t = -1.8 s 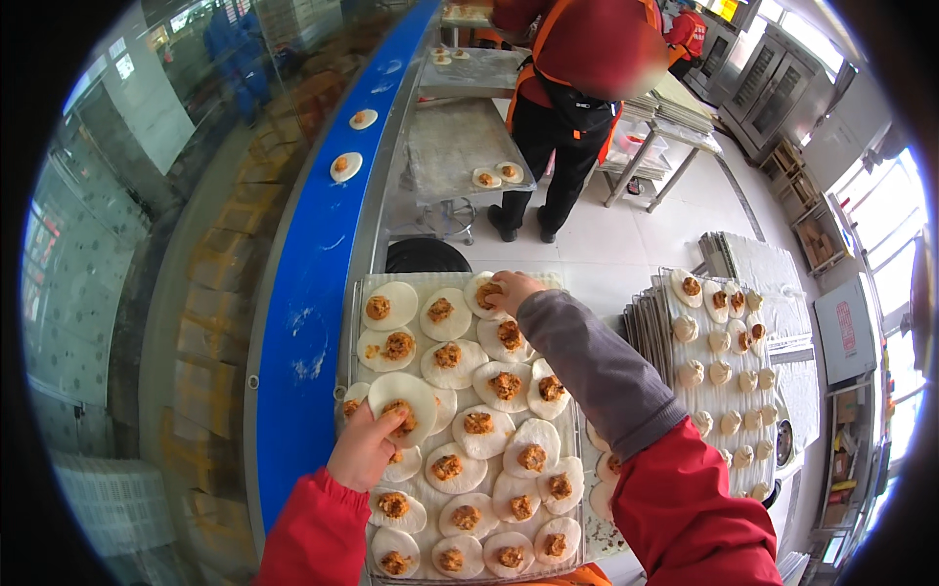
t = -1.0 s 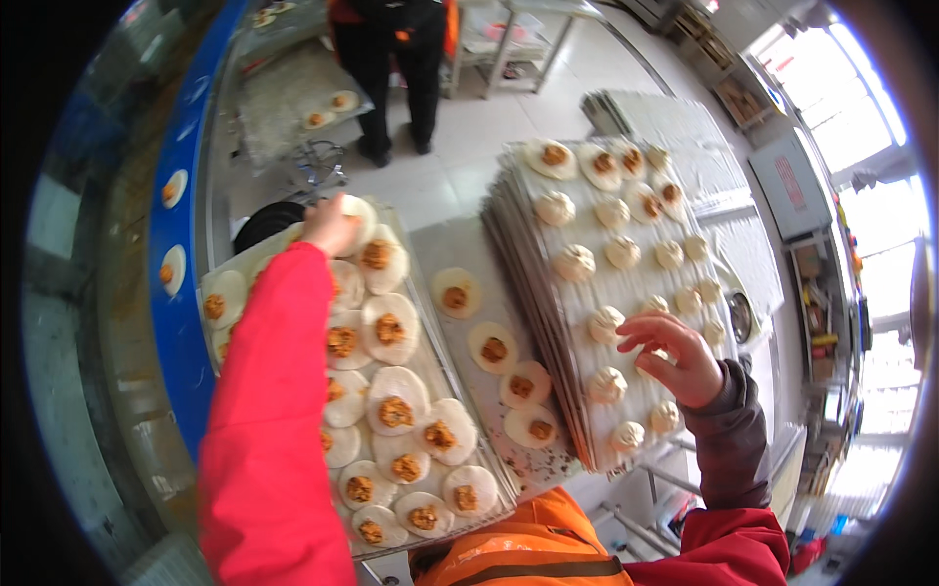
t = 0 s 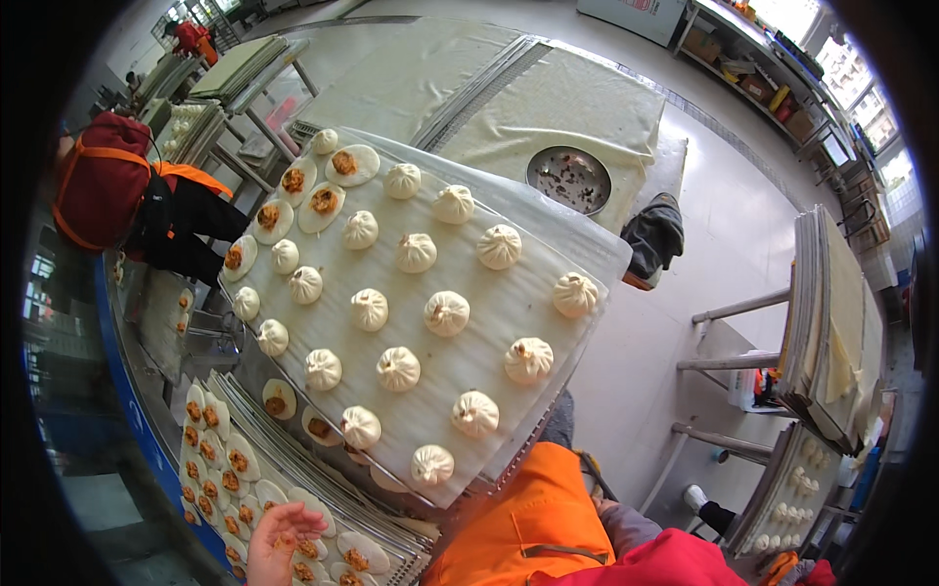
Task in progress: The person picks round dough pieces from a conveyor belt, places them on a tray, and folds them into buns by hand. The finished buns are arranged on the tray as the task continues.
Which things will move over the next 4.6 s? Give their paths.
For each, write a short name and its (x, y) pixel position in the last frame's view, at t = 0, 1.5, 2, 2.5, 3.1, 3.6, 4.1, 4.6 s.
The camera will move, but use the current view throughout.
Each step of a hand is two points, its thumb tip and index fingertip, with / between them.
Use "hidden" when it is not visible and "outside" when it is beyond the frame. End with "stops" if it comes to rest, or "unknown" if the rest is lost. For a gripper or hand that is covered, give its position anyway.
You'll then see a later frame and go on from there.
wire tray with white liner and buns: (411, 300) (411, 300) (411, 300) (411, 299) (418, 297) (424, 271) (453, 272) (447, 263)
dark gray cloth: (653, 237) (697, 207) (624, 196) stops
left hand: (290, 526)/(304, 507) (685, 199)/(666, 202) (461, 531)/(455, 523) (549, 462)/(543, 442) (532, 431)/(522, 423) (539, 427)/(531, 413) (546, 429)/(548, 407) (485, 450)/(486, 442)
right hand: (596, 497)/(597, 506) (703, 180)/(686, 184) (440, 122)/(417, 123) (310, 187)/(300, 192) (306, 165)/(308, 167) (355, 124)/(364, 122) (415, 109)/(416, 115) (475, 98)/(478, 105)

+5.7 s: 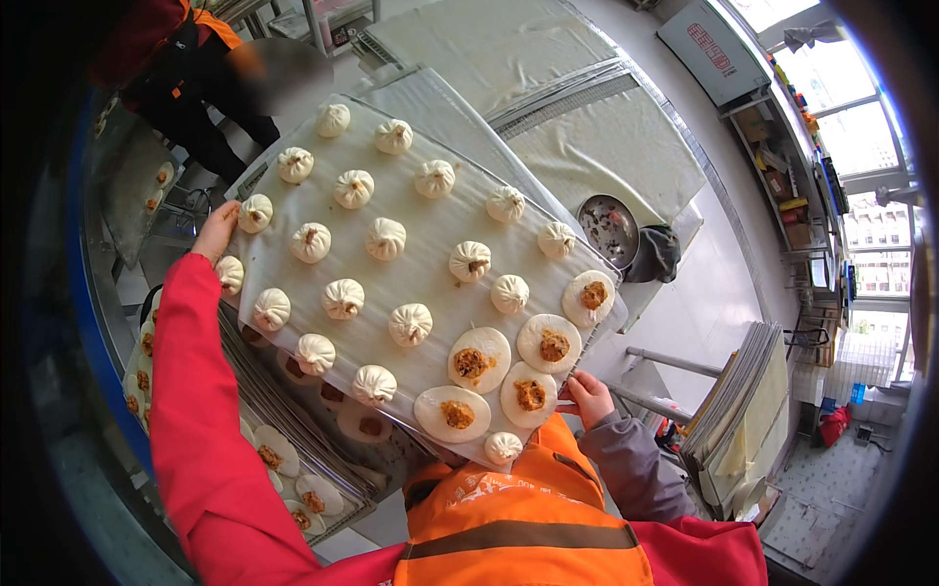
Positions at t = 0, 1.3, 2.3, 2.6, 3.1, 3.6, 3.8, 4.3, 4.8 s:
white dough with orange filling: (453, 415) (434, 388) (474, 438) (472, 438) (495, 441) (490, 438) (499, 439) stops
left hand: (238, 210)/(245, 209) (446, 399)/(406, 391) (488, 473)/(483, 445) (483, 454)/(478, 439) (499, 456)/(502, 446) (496, 460)/(495, 435) (496, 463)/(494, 439) (499, 455)/(504, 434) (506, 458)/(509, 438)
right hand: (568, 379)/(558, 376) (490, 387)/(473, 382) (496, 441)/(489, 434) (505, 450)/(500, 442) (518, 456)/(507, 448) (513, 448)/(498, 443) (516, 459)/(499, 452) (514, 461)/(506, 457) (516, 465)/(507, 462)

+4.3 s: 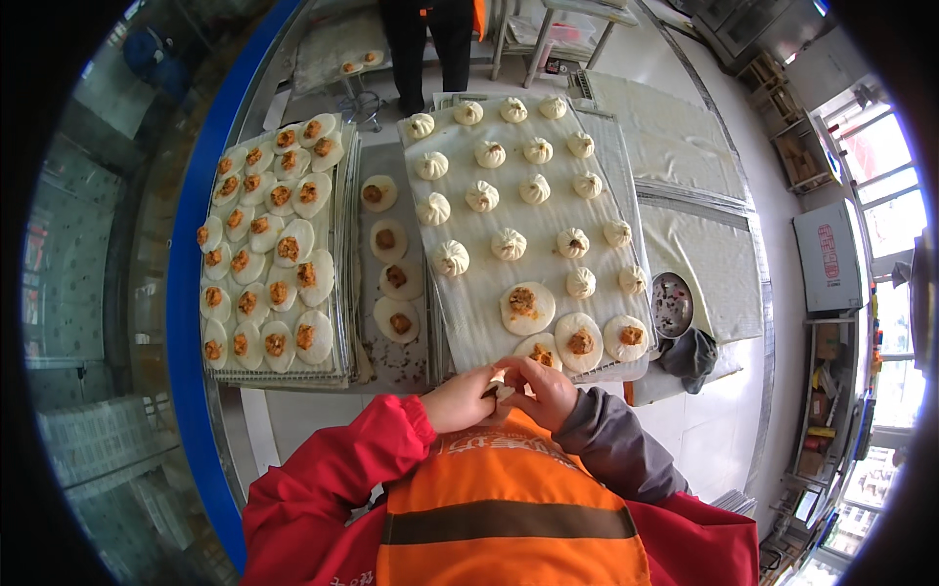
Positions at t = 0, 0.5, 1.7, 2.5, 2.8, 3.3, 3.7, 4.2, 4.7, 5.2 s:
white dough with orange filling: (497, 398) (494, 404) (500, 384) (484, 390) (521, 387) (580, 378) (592, 382) (609, 366) (629, 372) (624, 361)
left hand: (494, 392)/(510, 380) (498, 398)/(512, 385) (479, 365)/(503, 369) (477, 359)/(501, 383) (519, 369)/(530, 367) (576, 350)/(584, 366) (582, 342)/(592, 373) (608, 335)/(616, 359) (625, 340)/(633, 362) (608, 330)/(627, 344)
right hand: (508, 397)/(506, 386) (507, 402)/(504, 390) (510, 385)/(509, 373) (501, 399)/(502, 387) (537, 388)/(538, 382) (598, 379)/(601, 373) (606, 390)/(612, 381) (645, 348)/(644, 335) (655, 347)/(653, 341) (641, 358)/(639, 346)

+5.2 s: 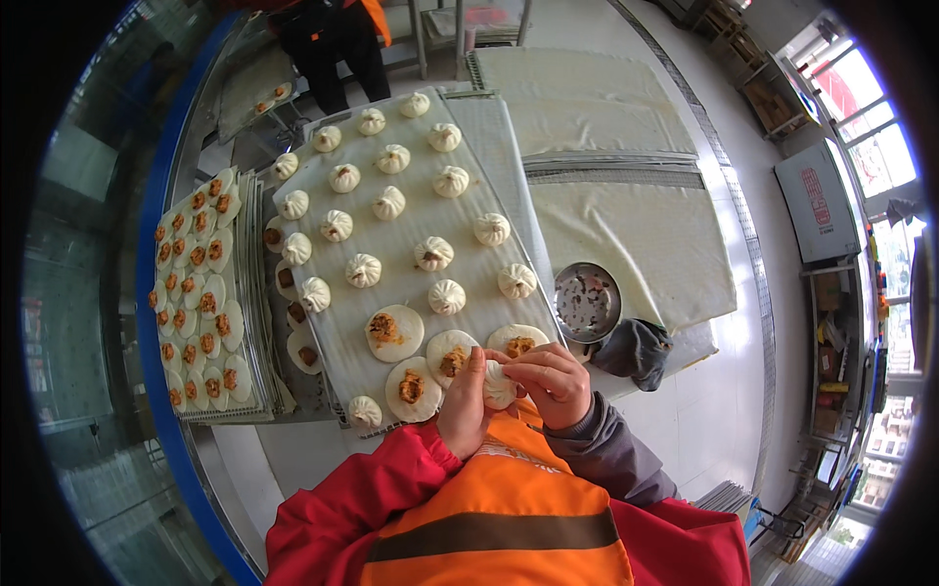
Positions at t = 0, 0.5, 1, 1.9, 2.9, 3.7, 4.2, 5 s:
white dough with orange filling: (496, 385) (394, 388) (351, 369) hidden (339, 358) stops
white dough with orange filling: (393, 333) (393, 333) (393, 333) (402, 332) (430, 403) (428, 414) (436, 406) (428, 403)
left hand: (471, 351)/(506, 363) (370, 367)/(405, 367) (311, 383)/(333, 363) (396, 333)/(384, 314) (436, 401)/(437, 383) (428, 397)/(443, 380) (433, 400)/(444, 377) (443, 412)/(443, 376)
right hand: (522, 379)/(511, 366) (412, 404)/(387, 380) (364, 392)/(333, 354) (424, 320)/(418, 310) (453, 396)/(449, 383) (444, 396)/(439, 382) stops

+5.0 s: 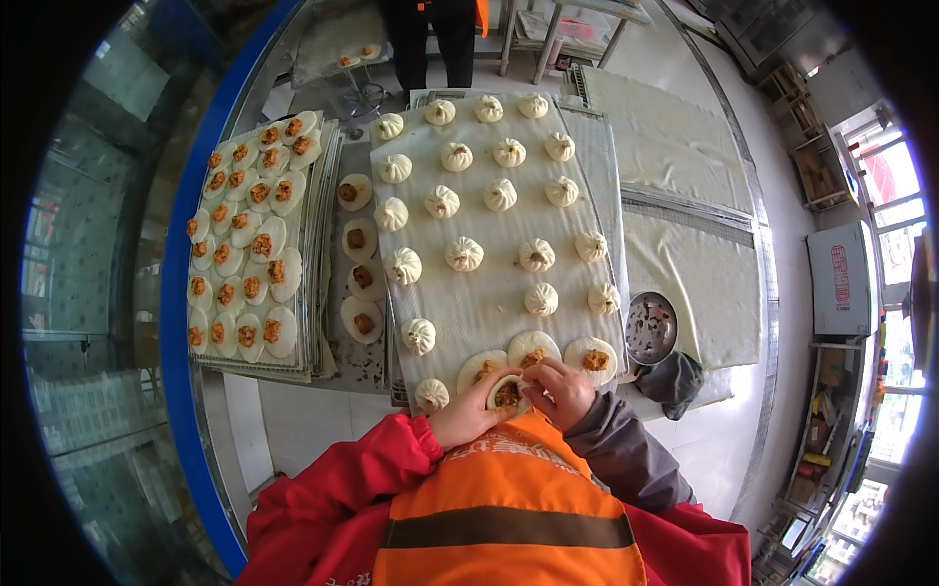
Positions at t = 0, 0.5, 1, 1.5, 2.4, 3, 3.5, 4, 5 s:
white dough with orange filling: (508, 396) (509, 395) (506, 389) (506, 393) (504, 395) (500, 400) (506, 402) (557, 392) (590, 398)
left hand: (517, 407)/(521, 372) (504, 395)/(516, 368) (511, 397)/(520, 372) (494, 370)/(517, 369) (503, 363)/(521, 376) (491, 368)/(514, 374) (497, 358)/(524, 389) (556, 379)/(558, 378) (584, 361)/(594, 389)
right hand: (528, 390)/(525, 378) (526, 395)/(522, 381) (524, 396)/(522, 381) (521, 393)/(518, 380) (522, 397)/(520, 388) (523, 397)/(519, 390) (524, 404)/(524, 393) (559, 403)/(567, 388) (628, 368)/(626, 362)

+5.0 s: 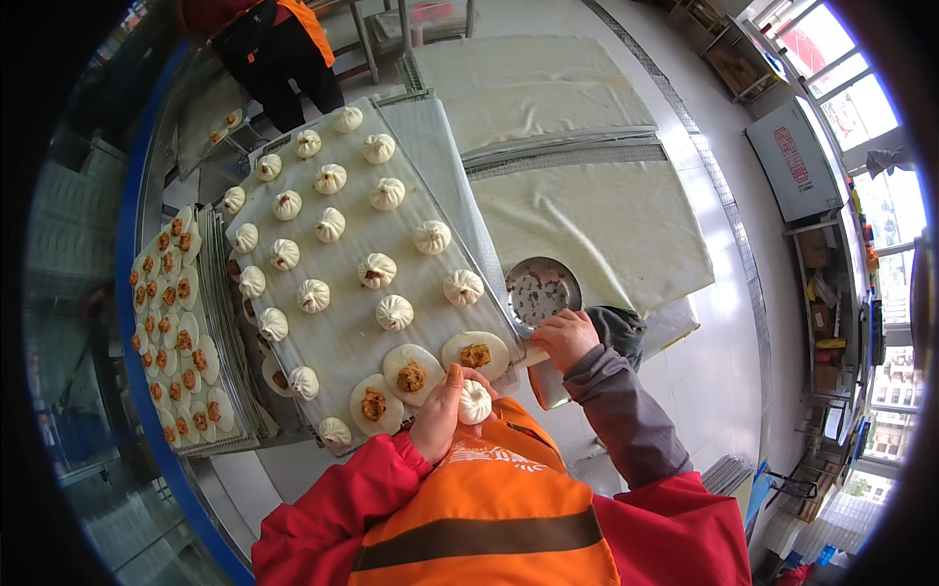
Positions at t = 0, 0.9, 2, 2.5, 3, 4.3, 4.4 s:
white dough with orange filling: (471, 401) (385, 405) (337, 340) stops
white dough with orange filling: (376, 404) (376, 404) (393, 409) (397, 418) (414, 425) (404, 423) (403, 423)
left hand: (450, 365)/(483, 387) (357, 377)/(402, 372) (400, 413)/(383, 392) (378, 414)/(387, 397) (407, 420)/(411, 404) (394, 406)/(405, 383) (399, 410)/(409, 387)
right hand: (540, 344)/(536, 338) (405, 410)/(373, 380) (416, 382)/(393, 359) (414, 403)/(411, 398) (421, 415)/(416, 401) (417, 407)/(407, 395) (417, 410)/(406, 399)

